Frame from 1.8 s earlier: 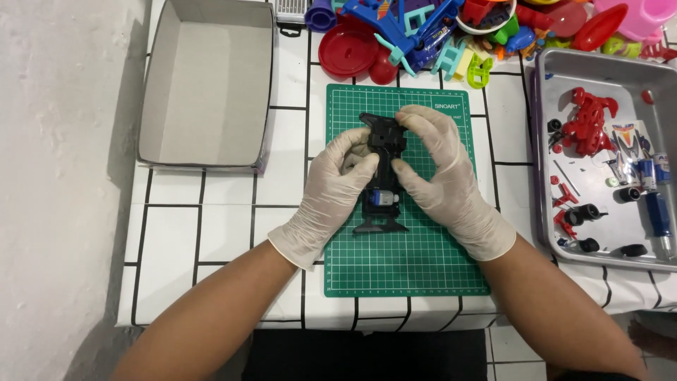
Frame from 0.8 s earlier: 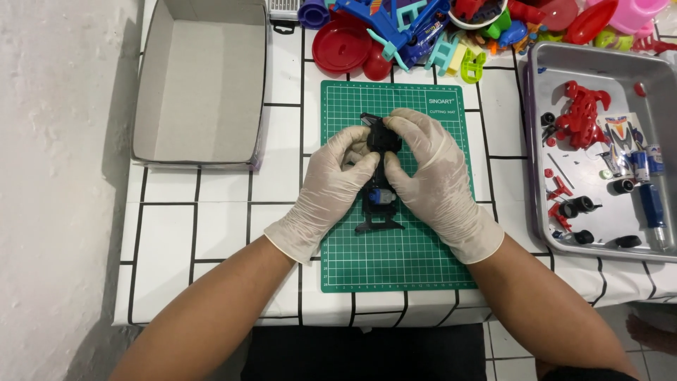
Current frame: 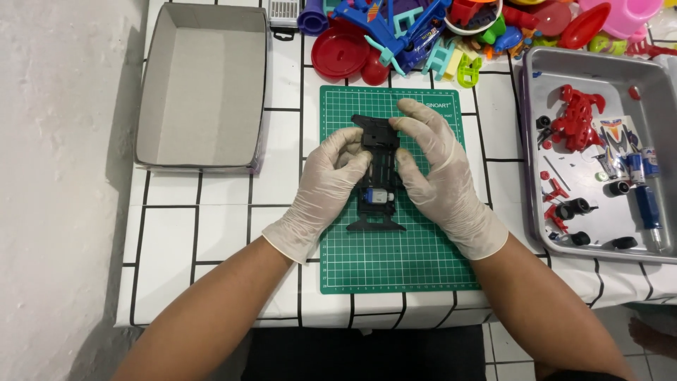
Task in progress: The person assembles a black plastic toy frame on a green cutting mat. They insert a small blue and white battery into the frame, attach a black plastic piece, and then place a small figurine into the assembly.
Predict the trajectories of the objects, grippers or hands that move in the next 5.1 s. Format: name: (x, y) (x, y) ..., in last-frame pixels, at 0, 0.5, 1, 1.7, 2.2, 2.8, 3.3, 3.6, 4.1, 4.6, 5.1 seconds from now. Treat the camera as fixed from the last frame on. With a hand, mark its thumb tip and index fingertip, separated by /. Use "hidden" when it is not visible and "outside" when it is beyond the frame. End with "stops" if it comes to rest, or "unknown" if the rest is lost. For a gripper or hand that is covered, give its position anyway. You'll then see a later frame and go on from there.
black toy car chassis: (378, 173) (376, 173) (380, 173) (383, 180) (383, 185) (381, 187) (381, 188) (380, 185) (381, 179) (385, 176) (387, 167)
blue and white AA battery: (636, 168) (636, 168) (636, 168) (636, 168) (636, 168) (636, 168) (636, 168) (636, 168) (636, 166) (656, 157) (440, 159)
left hand: (368, 155)/(369, 136) (370, 157)/(371, 134) (369, 158)/(368, 136) (373, 158)/(371, 146) (370, 160)/(364, 151) (365, 163)/(357, 158) (365, 164)/(358, 159) (365, 161)/(359, 153) (368, 153)/(362, 146) (371, 149)/(366, 154) (372, 145)/(365, 136)
right hand: (399, 147)/(392, 120) (397, 148)/(400, 115) (397, 148)/(398, 120) (397, 152)/(395, 128) (398, 156)/(394, 130) (396, 157)/(390, 136) (435, 130)/(433, 141) (480, 143)/(475, 153) (645, 180)/(640, 176) (649, 159)/(662, 151) (444, 159)/(454, 127)

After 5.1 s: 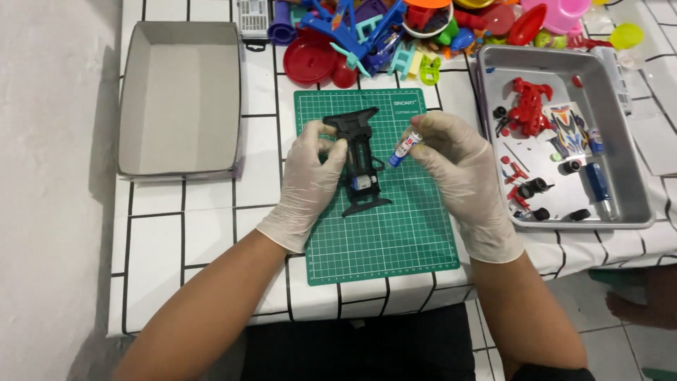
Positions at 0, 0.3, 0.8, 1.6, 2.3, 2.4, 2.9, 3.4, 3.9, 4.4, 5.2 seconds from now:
blue and white AA battery: (405, 148) (371, 156) (364, 162) (355, 161) (355, 160) (357, 158) (363, 152) (364, 151) (364, 150) (363, 152) (365, 158)
left hand: (344, 141)/(337, 134) (344, 140)/(338, 132) (348, 143)/(348, 137) (347, 140)/(347, 138) (349, 142)/(350, 140) (350, 142)/(351, 140) (358, 147)/(353, 132) (367, 154)/(357, 128) (365, 151)/(356, 126) (366, 156)/(357, 126) (368, 158)/(368, 151)
right hand: (407, 148)/(414, 118) (372, 157)/(382, 143) (364, 170)/(371, 158) (361, 179)/(361, 170) (357, 180)/(356, 171) (358, 176)/(357, 167) (362, 169)/(387, 131) (353, 168)/(368, 142) (354, 168)/(361, 148) (351, 169)/(359, 155) (562, 149)/(567, 158)

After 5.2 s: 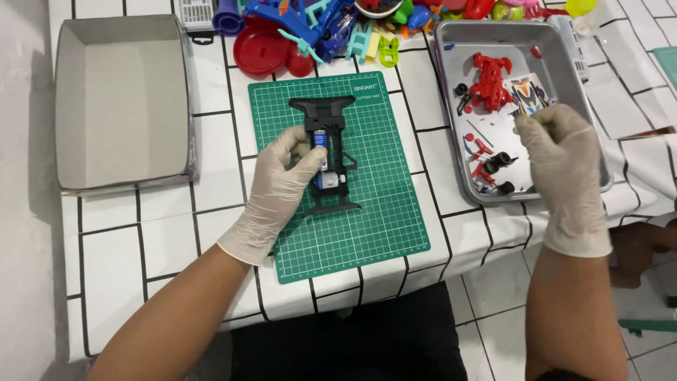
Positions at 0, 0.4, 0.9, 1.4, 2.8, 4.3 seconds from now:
black toy car chassis: (328, 156) (333, 156) (337, 158) (338, 158) (343, 160) (335, 157)
blue and white AA battery: (320, 148) (325, 152) (330, 151) (331, 151) (337, 156) (331, 148)
blue and white AA battery: (547, 105) (555, 104) (495, 99) (378, 139) (336, 154) hidden
left hand: (324, 148)/(324, 141) (330, 155)/(329, 133) (334, 153)/(332, 134) (334, 153)/(333, 134) (342, 155)/(340, 137) (332, 148)/(329, 135)
right hand: (518, 121)/(523, 130) (555, 115)/(554, 102) (496, 102)/(492, 88) (395, 145)/(389, 118) (347, 156)/(370, 128) (331, 172)/(340, 155)

